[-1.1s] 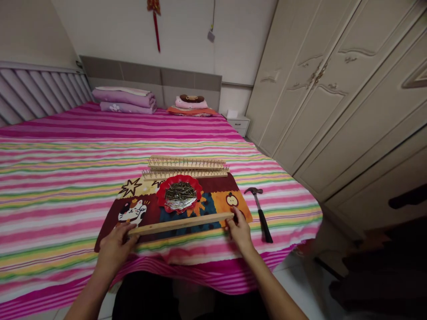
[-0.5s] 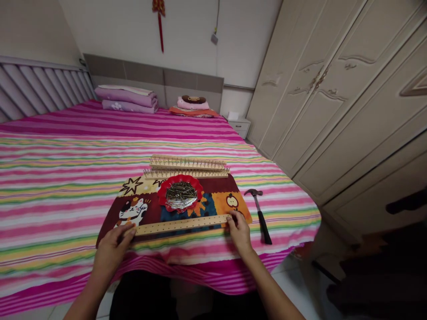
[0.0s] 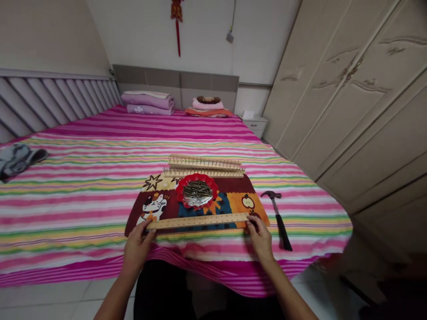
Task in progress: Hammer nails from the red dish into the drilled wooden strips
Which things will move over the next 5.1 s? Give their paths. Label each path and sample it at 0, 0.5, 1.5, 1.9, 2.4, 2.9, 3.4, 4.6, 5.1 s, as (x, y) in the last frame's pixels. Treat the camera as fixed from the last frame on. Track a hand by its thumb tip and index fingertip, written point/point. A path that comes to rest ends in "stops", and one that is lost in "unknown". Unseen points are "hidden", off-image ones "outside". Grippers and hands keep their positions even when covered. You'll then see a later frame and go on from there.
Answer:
drilled wooden strip: (198, 220) (199, 223) (206, 225) (221, 219) (229, 207) stops
left hand: (154, 228)/(152, 219) (154, 228)/(153, 219) (154, 228)/(155, 218) (171, 212)/(171, 209) (200, 199)/(202, 197) (203, 192)/(203, 194) (206, 188)/(205, 189) (190, 186)/(189, 186) (199, 186)/(195, 191)
right hand: (248, 218)/(247, 216) (247, 219)/(247, 215) (246, 223)/(247, 215) (255, 226)/(251, 217) (285, 240)/(279, 234) (285, 240)/(278, 235) (283, 241)/(277, 235) (282, 244)/(276, 237) (283, 241)/(277, 236)

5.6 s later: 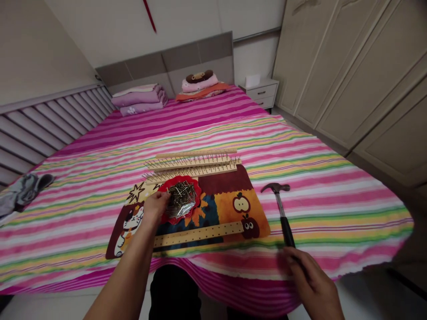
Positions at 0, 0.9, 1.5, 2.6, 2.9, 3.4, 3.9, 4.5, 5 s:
claw hammer with black grip: (284, 219) (289, 227) (296, 256) (279, 263) (274, 265) (282, 263) (289, 268) (290, 271) (292, 275)
small metal nail: hidden (211, 228) (236, 221) (242, 222) (241, 220) (239, 224) (239, 224) (239, 224) hidden
small metal nail: hidden hidden hidden hidden hidden hidden hidden (174, 205) (198, 223)
left hand: (170, 193)/(168, 198) (215, 226)/(210, 221) (238, 219)/(229, 217) (236, 221)/(236, 222) (237, 222)/(237, 225) (229, 221)/(231, 218) (178, 192)/(178, 196) (175, 202)/(171, 198) (202, 228)/(198, 220)
right hand: (291, 259)/(284, 249) (282, 229)/(285, 229) (291, 254)/(284, 247) unknown

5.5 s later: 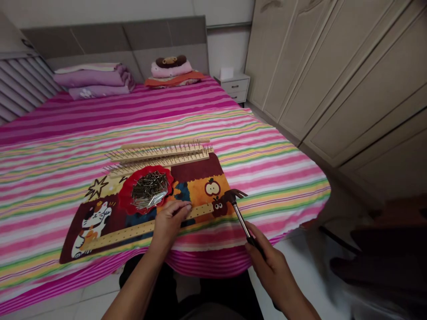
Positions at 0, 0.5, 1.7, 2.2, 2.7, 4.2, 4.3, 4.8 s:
small metal nail: (191, 206) (200, 203) (207, 206) (207, 206) (207, 206) hidden hidden hidden
left hand: (192, 206)/(190, 204) (202, 202)/(198, 202) (196, 206)/(198, 202) (158, 184)/(160, 183) (156, 184)/(157, 185) (140, 181)/(137, 182) (139, 183)/(136, 183) (135, 183)/(131, 183)
right hand: (248, 242)/(243, 220) (246, 242)/(242, 220) (245, 236)/(241, 216) (254, 235)/(251, 217) (255, 236)/(251, 218) (249, 239)/(245, 223) (248, 240)/(244, 224) (247, 242)/(245, 225)

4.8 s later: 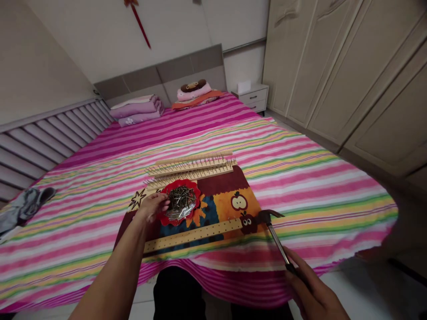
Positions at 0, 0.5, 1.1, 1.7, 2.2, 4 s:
claw hammer with black grip: (288, 263) (287, 262) (286, 262) (286, 261) (288, 264) (267, 274)
small metal nail: hidden hidden hidden hidden (178, 197) (227, 221)
left hand: (169, 195)/(166, 195) (172, 202)/(173, 201) (184, 196)/(186, 196) (181, 194)/(181, 195) (177, 198)/(177, 193) (224, 222)/(227, 224)
right hand: (286, 267)/(281, 246) (284, 267)/(280, 245) (284, 265)/(279, 245) (285, 265)/(279, 245) (285, 268)/(281, 246) (267, 280)/(257, 248)

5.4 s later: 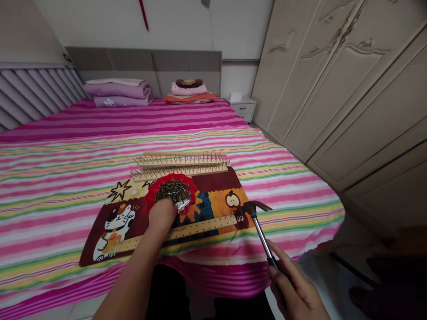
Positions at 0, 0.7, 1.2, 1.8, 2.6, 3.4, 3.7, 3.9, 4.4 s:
claw hammer with black grip: (270, 257) (270, 257) (266, 258) (251, 255) (270, 254) (268, 255) stops
small metal nail: hidden (194, 209) (215, 216) (218, 218) stops
small metal nail: hidden hidden hidden hidden hidden (175, 204) (196, 215) (205, 218) (210, 218)
left hand: (174, 206)/(172, 209) (196, 208)/(191, 205) (217, 216)/(213, 217) (215, 219)/(216, 221) (177, 207)/(179, 206) (179, 203)/(175, 204) (197, 215)/(193, 213) (207, 218)/(201, 217) (210, 217)/(207, 219)
right hand: (270, 262)/(264, 242) (269, 263)/(262, 242) (265, 264)/(257, 242) (254, 263)/(243, 237) (269, 259)/(264, 239) (268, 261)/(263, 240) unknown

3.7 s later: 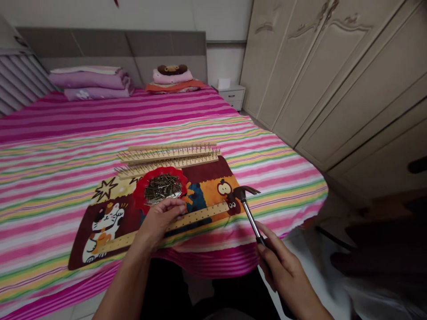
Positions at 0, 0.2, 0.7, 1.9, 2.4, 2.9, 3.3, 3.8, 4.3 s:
claw hammer with black grip: (259, 237) (259, 237) (257, 239) (252, 236) (253, 238) (252, 237) (253, 237) (251, 238) (242, 241)
small metal nail: (185, 206) (196, 209) (201, 208) (207, 209) stops
small metal nail: hidden hidden hidden hidden hidden (170, 201) (183, 208) (194, 209) (197, 211)
left hand: (187, 206)/(184, 204) (198, 208)/(193, 208) (202, 207)/(200, 209) (181, 203)/(184, 201) (161, 205)/(162, 207) (173, 201)/(170, 199) (184, 210)/(183, 205) (196, 209)/(192, 209) (195, 212)/(195, 212)

